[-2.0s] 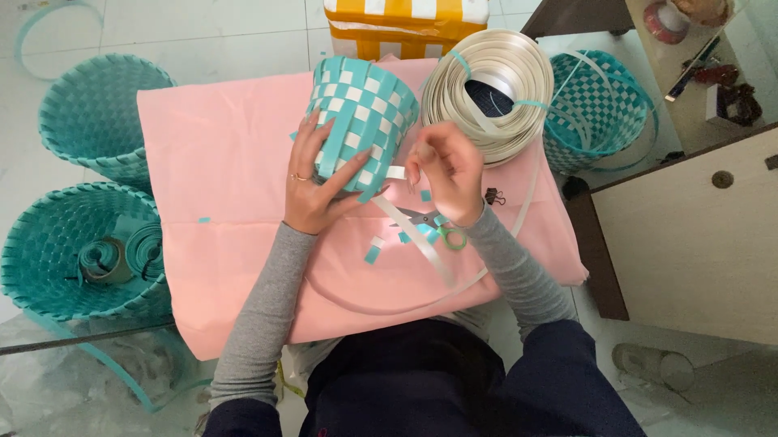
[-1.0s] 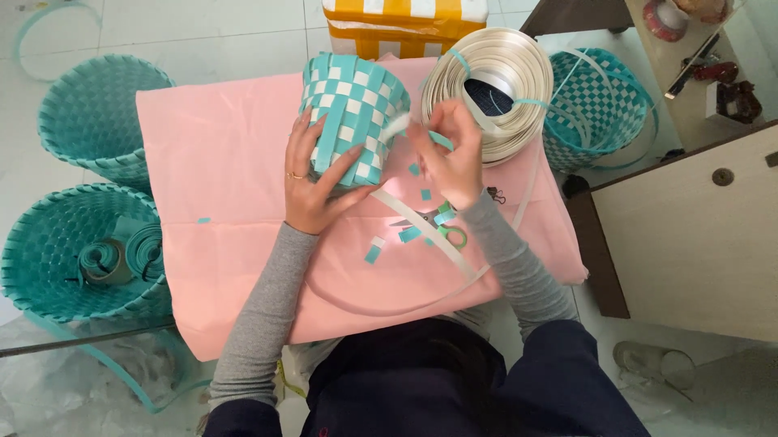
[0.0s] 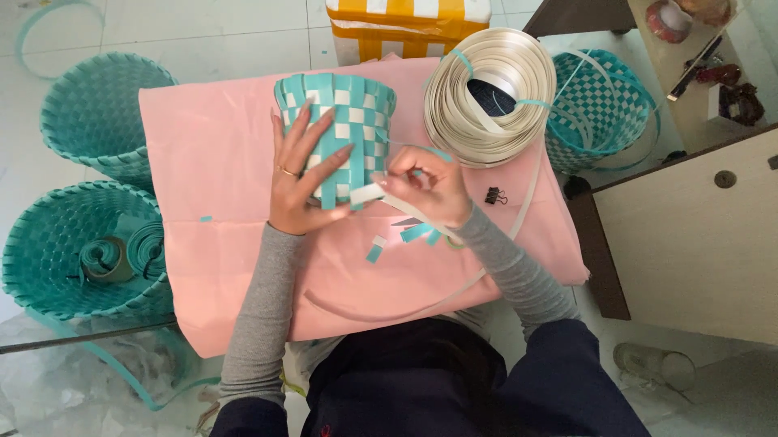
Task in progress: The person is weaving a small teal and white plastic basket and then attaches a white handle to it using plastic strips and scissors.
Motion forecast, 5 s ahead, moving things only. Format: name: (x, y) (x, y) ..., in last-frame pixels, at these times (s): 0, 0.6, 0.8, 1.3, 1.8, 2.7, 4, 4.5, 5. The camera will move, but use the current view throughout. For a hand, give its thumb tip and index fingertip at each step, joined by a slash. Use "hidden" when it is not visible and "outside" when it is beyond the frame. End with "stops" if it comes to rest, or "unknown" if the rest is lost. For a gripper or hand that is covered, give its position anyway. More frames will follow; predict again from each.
white plastic handle strip: (407, 208) (402, 175) (403, 179) (413, 221) (390, 202) (395, 184) (402, 188) (385, 182) (342, 141)
left hand: (365, 202)/(357, 146) (365, 177)/(342, 140) (359, 177)/(343, 143) (347, 183)/(351, 158) (339, 181)/(344, 154) (329, 174)/(334, 143) (357, 206)/(345, 161) (337, 174)/(335, 184) (254, 174)/(239, 175)
right hand: (385, 182)/(392, 183) (393, 160)/(403, 168) (392, 160)/(399, 168) (386, 170)/(396, 181) (387, 168)/(392, 181) (387, 168)/(388, 177) (375, 177)/(390, 179) (354, 202)/(402, 139) (367, 173)/(369, 122)

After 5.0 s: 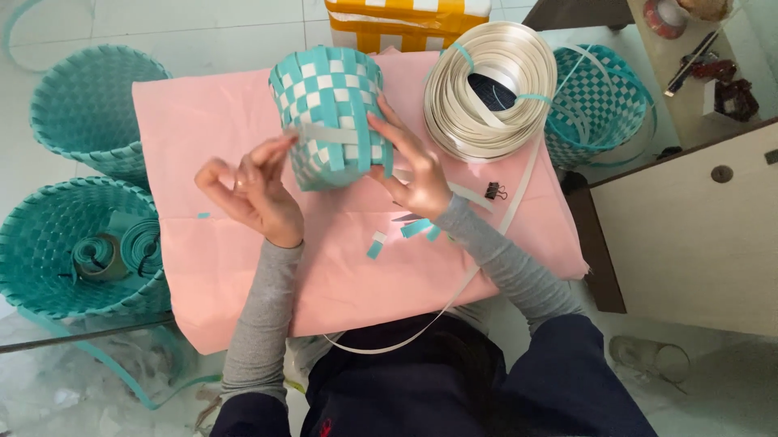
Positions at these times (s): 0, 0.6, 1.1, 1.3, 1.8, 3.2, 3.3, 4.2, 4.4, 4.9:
small teal and white woven basket: (332, 117) (332, 130) (332, 126) (347, 115) (333, 132) (332, 149) (333, 149) (332, 152) (336, 152) (329, 150)
white plastic handle strip: (340, 135) (354, 191) (348, 166) (446, 178) (465, 177) (420, 194) stops
left hand: (250, 168)/(235, 168) (312, 159)/(322, 119) (367, 213)/(323, 115) (377, 194)/(358, 120) (395, 194)/(378, 127) (347, 181)/(366, 154) (348, 185)/(367, 157) (352, 188)/(367, 159) stops
right hand: (366, 167)/(368, 115) (346, 197)/(354, 144) (381, 209)/(374, 122) (385, 187)/(367, 143) (382, 177)/(373, 168) (393, 178)/(392, 185) (391, 182)/(391, 190) (384, 181)/(392, 181) (382, 180)/(393, 184) (392, 165)/(400, 176)

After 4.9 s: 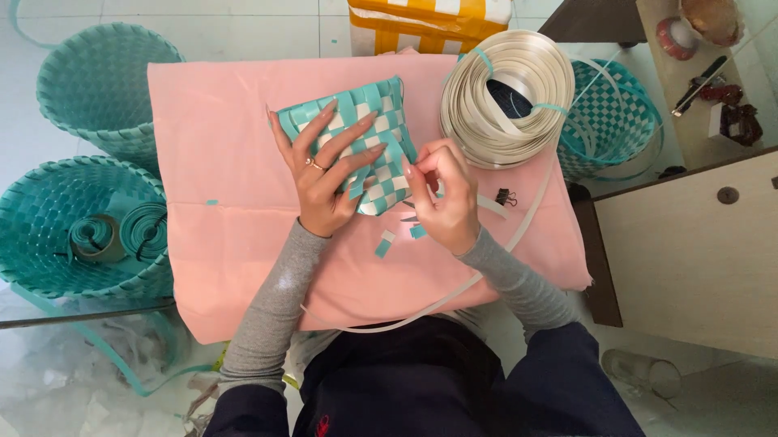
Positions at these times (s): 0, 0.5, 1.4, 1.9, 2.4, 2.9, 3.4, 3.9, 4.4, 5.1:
small teal and white woven basket: (349, 142) (346, 142) (353, 144) (354, 131) (362, 134) (364, 132) (371, 122) (375, 127) stops
white plastic handle strip: (438, 191) (437, 189) (470, 196) (474, 193) (474, 216) (464, 218) (460, 215) (456, 221) stops
left hand: (370, 186)/(388, 152) (377, 188)/(387, 151) (381, 184)/(376, 151) (382, 165)/(351, 188) (384, 167)/(364, 187) (386, 165)/(371, 191) (368, 160)/(350, 174) (382, 169)/(363, 190) (370, 161)/(371, 166) (374, 180)/(383, 158)
right hand: (410, 161)/(417, 172) (412, 159)/(417, 174) (392, 181)/(394, 136) (397, 172)/(403, 166) (390, 180)/(396, 173) (388, 186)/(400, 176) (374, 187)/(400, 158) (370, 185)/(395, 173) (369, 188)/(395, 173) (365, 190)/(396, 170)

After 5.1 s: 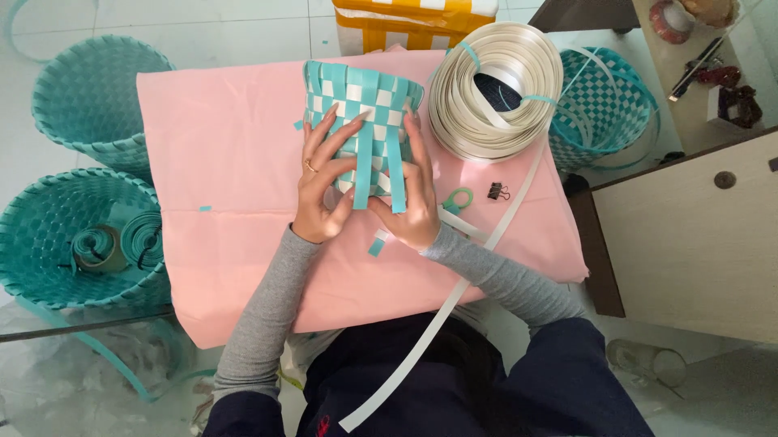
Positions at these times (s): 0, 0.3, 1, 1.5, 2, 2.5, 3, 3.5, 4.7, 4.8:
small teal and white woven basket: (362, 126) (358, 128) (362, 129) (351, 126) (343, 119) (372, 125) (370, 123) (369, 126) (361, 122) (361, 124)
white plastic handle strip: (447, 218) (447, 218) (448, 221) (447, 217) (464, 197) (480, 188) (488, 193) (453, 159) (439, 155) (446, 156)
left hand: (360, 181)/(369, 158) (362, 170)/(343, 172) (347, 168)/(352, 189) (317, 159)/(320, 178) (325, 162)/(334, 170) (374, 180)/(323, 127) (357, 141)/(334, 120) (368, 145)/(345, 128) (358, 141)/(344, 126) (362, 143)/(345, 126)
right hand: (352, 191)/(383, 169) (352, 193)/(381, 168) (349, 193)/(377, 155) (358, 187)/(385, 140) (384, 185)/(401, 133) (385, 168)/(397, 164) (396, 156)/(411, 158) (415, 157)/(428, 161) (416, 143)/(422, 147) (418, 140)/(427, 149)

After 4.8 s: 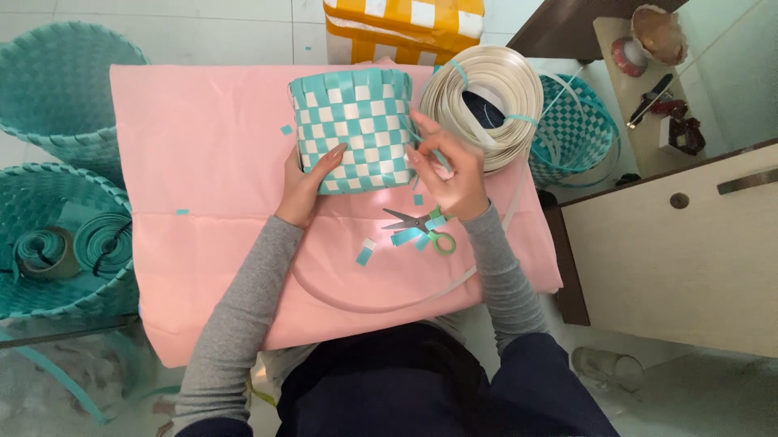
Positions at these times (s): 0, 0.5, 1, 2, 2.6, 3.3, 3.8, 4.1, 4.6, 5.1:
white plastic handle strip: (435, 166) (436, 171) (430, 173) (422, 175) (419, 160) (422, 163) (416, 162) (423, 166) (423, 175) (420, 166)
left hand: (352, 150)/(332, 133) (353, 148)/(333, 135) (356, 156)/(334, 134) (348, 157)/(322, 127) (356, 166)/(324, 127) (333, 145)/(321, 127) (343, 152)/(329, 135) (343, 155)/(326, 136) (340, 153)/(326, 130) (350, 159)/(328, 133)
right hand: (409, 150)/(418, 158) (409, 156)/(415, 169) (404, 157)/(414, 171) (404, 157)/(410, 103) (393, 157)/(410, 107) (399, 153)/(405, 139) (408, 149)/(403, 141) (404, 148)/(409, 157) (400, 157)/(407, 177) (395, 161)/(407, 179)

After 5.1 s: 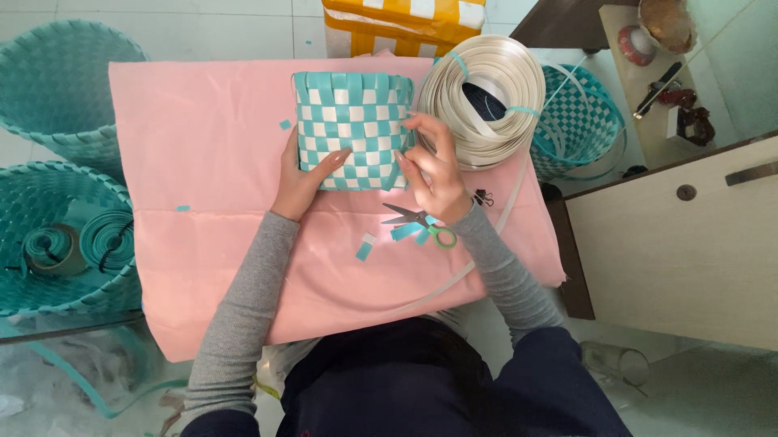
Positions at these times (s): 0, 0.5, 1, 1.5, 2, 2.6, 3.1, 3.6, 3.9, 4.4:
white plastic handle strip: (423, 158) (424, 158) (415, 159) (468, 188) (417, 156) (416, 156) (407, 165) stops
left hand: (351, 152)/(329, 126) (350, 153)/(327, 127) (341, 147)/(321, 122) (345, 149)/(319, 116) (355, 150)/(301, 107) (355, 148)/(301, 106) (362, 147)/(292, 108) stops
right hand: (397, 153)/(409, 171) (396, 154)/(404, 167) (399, 152)/(421, 95) (406, 145)/(414, 99) (374, 163)/(404, 121) (376, 157)/(404, 120) (386, 153)/(403, 168) (388, 154)/(395, 166) (391, 153)/(393, 156) (384, 156)/(390, 153)

